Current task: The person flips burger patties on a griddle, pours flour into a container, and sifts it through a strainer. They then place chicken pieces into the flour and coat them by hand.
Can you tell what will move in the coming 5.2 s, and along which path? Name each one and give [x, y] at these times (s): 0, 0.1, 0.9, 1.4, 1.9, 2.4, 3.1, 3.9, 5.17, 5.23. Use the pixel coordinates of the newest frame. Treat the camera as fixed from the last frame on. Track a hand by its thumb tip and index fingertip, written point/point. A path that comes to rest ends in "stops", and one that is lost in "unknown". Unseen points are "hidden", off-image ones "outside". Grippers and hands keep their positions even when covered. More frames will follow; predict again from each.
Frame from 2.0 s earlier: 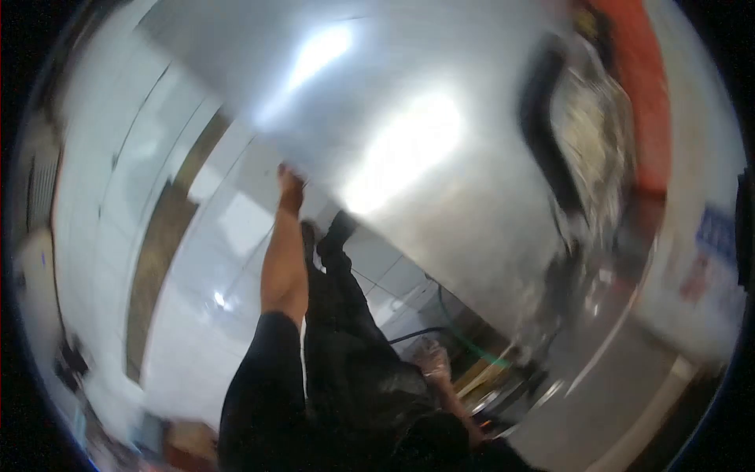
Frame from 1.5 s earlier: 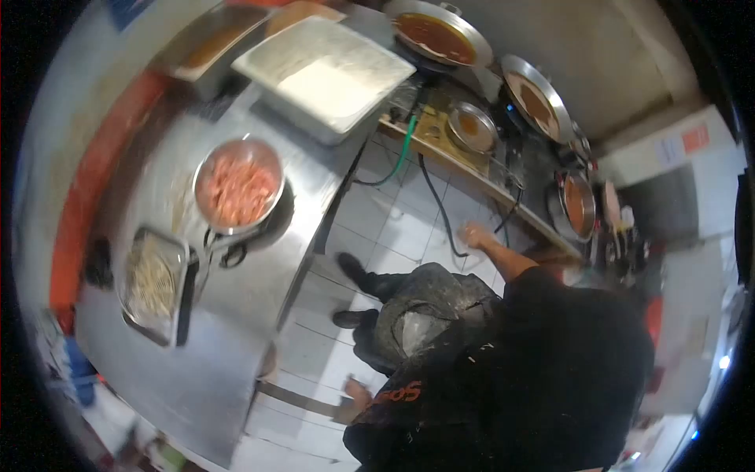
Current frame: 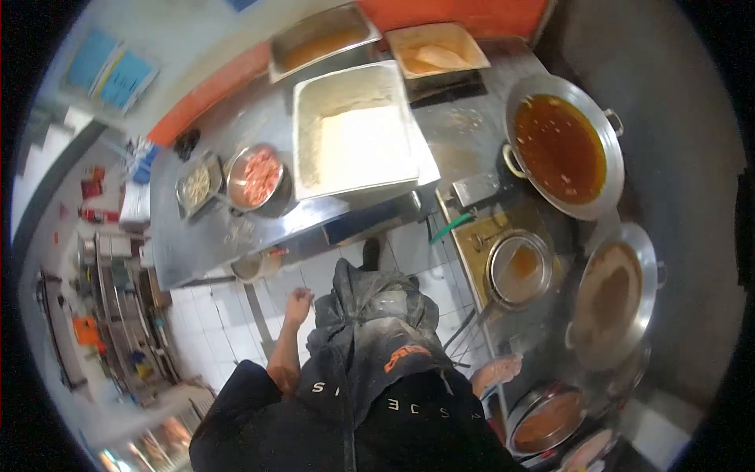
round steel mixing bowl: [255, 177] [255, 177] [255, 177] [253, 177] [256, 172] [271, 88] [316, 68] [265, 67] [248, 147] [248, 147]
pile of raw chicken pieces: [260, 176] [260, 176] [260, 176] [260, 176] [250, 178] [265, 96] [314, 137] [306, 148] hidden hidden
left hand: [309, 292]/[309, 294] [299, 282]/[300, 286] [214, 217]/[216, 221] [232, 200]/[232, 196] [236, 193]/[235, 182] [236, 123]/[231, 90] [279, 102]/[273, 62] [236, 99]/[227, 73] [246, 325]/[249, 325] [248, 323]/[251, 322]
right hand: [509, 353]/[518, 356] [524, 334]/[532, 336] [323, 136]/[342, 122] [232, 180]/[237, 156] [243, 190]/[244, 173] [260, 118]/[270, 89] [331, 99]/[345, 97] [317, 125]/[324, 123] [235, 294]/[239, 288] [239, 298]/[244, 292]

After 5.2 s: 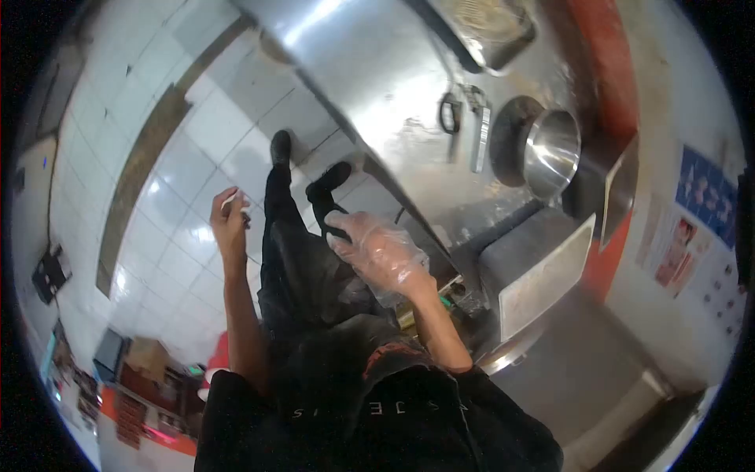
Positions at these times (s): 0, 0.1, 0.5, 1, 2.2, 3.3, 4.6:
clear plastic bag of flour: hidden hidden hidden hidden [492, 129] [337, 183] [443, 115]
left hand: [239, 195]/[237, 189] [245, 194]/[244, 186] [250, 191]/[251, 188] [252, 200]/[253, 200] [282, 188]/[279, 188] [293, 242]/[292, 207] [375, 84]/[395, 59]
right hand: [337, 245]/[338, 223] [323, 238]/[326, 215] [327, 143]/[342, 139] [461, 136]/[479, 136] [496, 126]/[505, 120] [357, 215]/[361, 212] [466, 126]/[498, 114]

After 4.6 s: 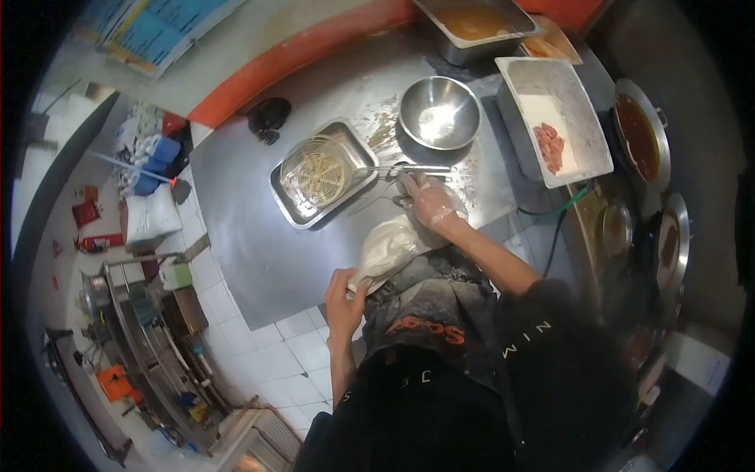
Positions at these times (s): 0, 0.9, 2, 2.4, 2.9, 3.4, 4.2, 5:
clear plastic bag of flour: [390, 247] [365, 200] [390, 215] [381, 219] [380, 220] [376, 225] [382, 218] [382, 218]
black-handled scissors: [401, 186] hidden [485, 213] [395, 203] [384, 204] [366, 213] [447, 202] [447, 202]
left hand: [369, 283]/[359, 272] [331, 201]/[325, 187] [350, 229]/[348, 227] [339, 233]/[338, 229] [335, 235]/[333, 233] [333, 230]/[331, 226] [243, 334]/[246, 329] [313, 346]/[309, 350]
right hand: [410, 201]/[402, 175] [463, 233]/[463, 227] [496, 256]/[502, 215] [427, 241]/[416, 196] [415, 232]/[396, 196] [394, 238]/[386, 207] [448, 223]/[454, 197] [455, 384]/[457, 376]

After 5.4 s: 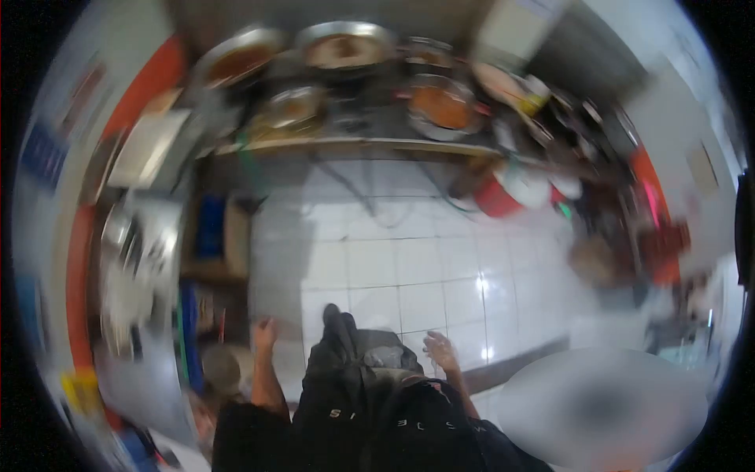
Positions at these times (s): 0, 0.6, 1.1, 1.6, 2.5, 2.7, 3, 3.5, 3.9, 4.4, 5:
slotted metal spatula: hidden [544, 142] [544, 142] [544, 137] [570, 106] [564, 103] [577, 104] [584, 108] [583, 112] [566, 107] [583, 110]
left hand: [276, 320]/[276, 319] [471, 221]/[465, 223] [519, 192]/[513, 193] unknown
right hand: [431, 338]/[429, 333] [516, 335]/[515, 335] [574, 219]/[576, 223] [553, 155]/[554, 151] [579, 114]/[578, 112] [575, 108]/[574, 109] [585, 111]/[584, 109] [590, 115]/[590, 115] [587, 116]/[588, 118] [575, 113]/[573, 113] [591, 115]/[590, 113]

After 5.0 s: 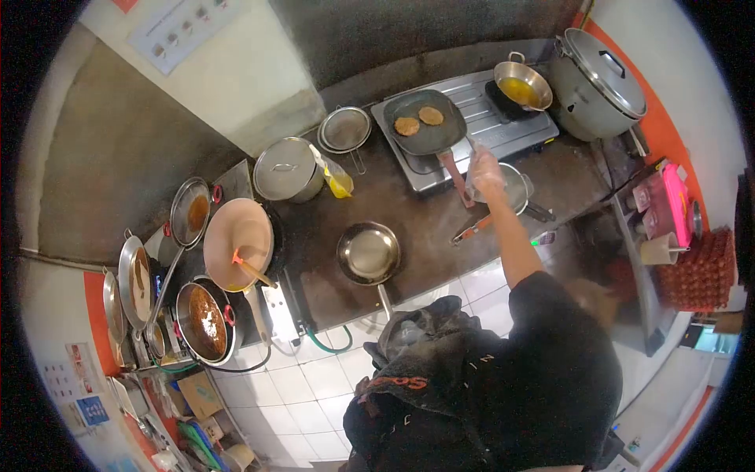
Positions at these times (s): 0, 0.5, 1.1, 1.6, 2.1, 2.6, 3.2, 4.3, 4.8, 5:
slotted metal spatula: [464, 132] [430, 127] [438, 128] [406, 202] [367, 283] [349, 270] hidden hidden hidden hidden
right hand: [474, 156]/[476, 144] [449, 157]/[451, 148] [461, 158]/[464, 155] [426, 259]/[423, 251] [371, 317]/[371, 309] [364, 358]/[363, 351] [213, 412]/[214, 407] [135, 408]/[130, 397] [137, 398]/[138, 395] [139, 408]/[138, 404]

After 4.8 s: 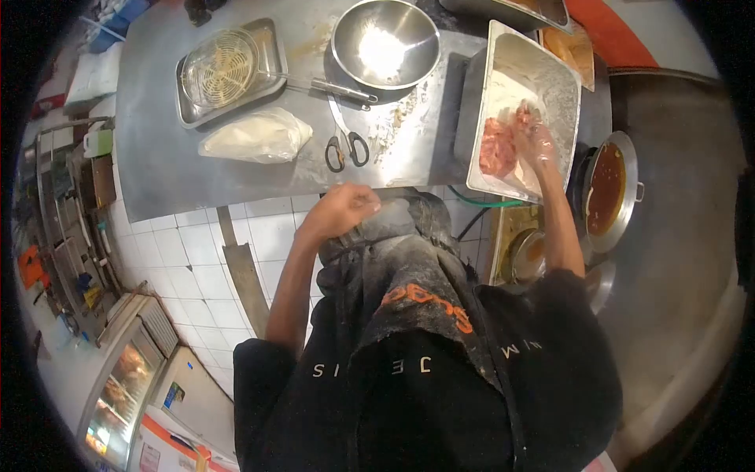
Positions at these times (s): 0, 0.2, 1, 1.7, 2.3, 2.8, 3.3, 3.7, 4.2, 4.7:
pile of raw chicken pieces: [498, 147] [493, 153] [502, 138] [495, 162] [516, 168] stops
loose clear plastic glove: hidden hidden [432, 226] [429, 216] [426, 205] [404, 163] [481, 109] [517, 141] [513, 157] [450, 197]
left hand: [383, 211]/[380, 207] [399, 221]/[398, 209] [432, 248]/[423, 235] [407, 237]/[400, 238] [378, 214]/[379, 211] [385, 130]/[387, 136] [452, 127]/[444, 115] [516, 126]/[504, 103] [495, 123]/[486, 115] [420, 204]/[415, 199]
right hand: [503, 133]/[502, 131] [485, 145]/[489, 119] [508, 105]/[505, 92] [481, 137]/[485, 120] [540, 134]/[542, 118] [539, 140]/[545, 117] [540, 134]/[545, 115] [526, 144]/[523, 120] [512, 146]/[513, 127] [555, 120]/[552, 113]

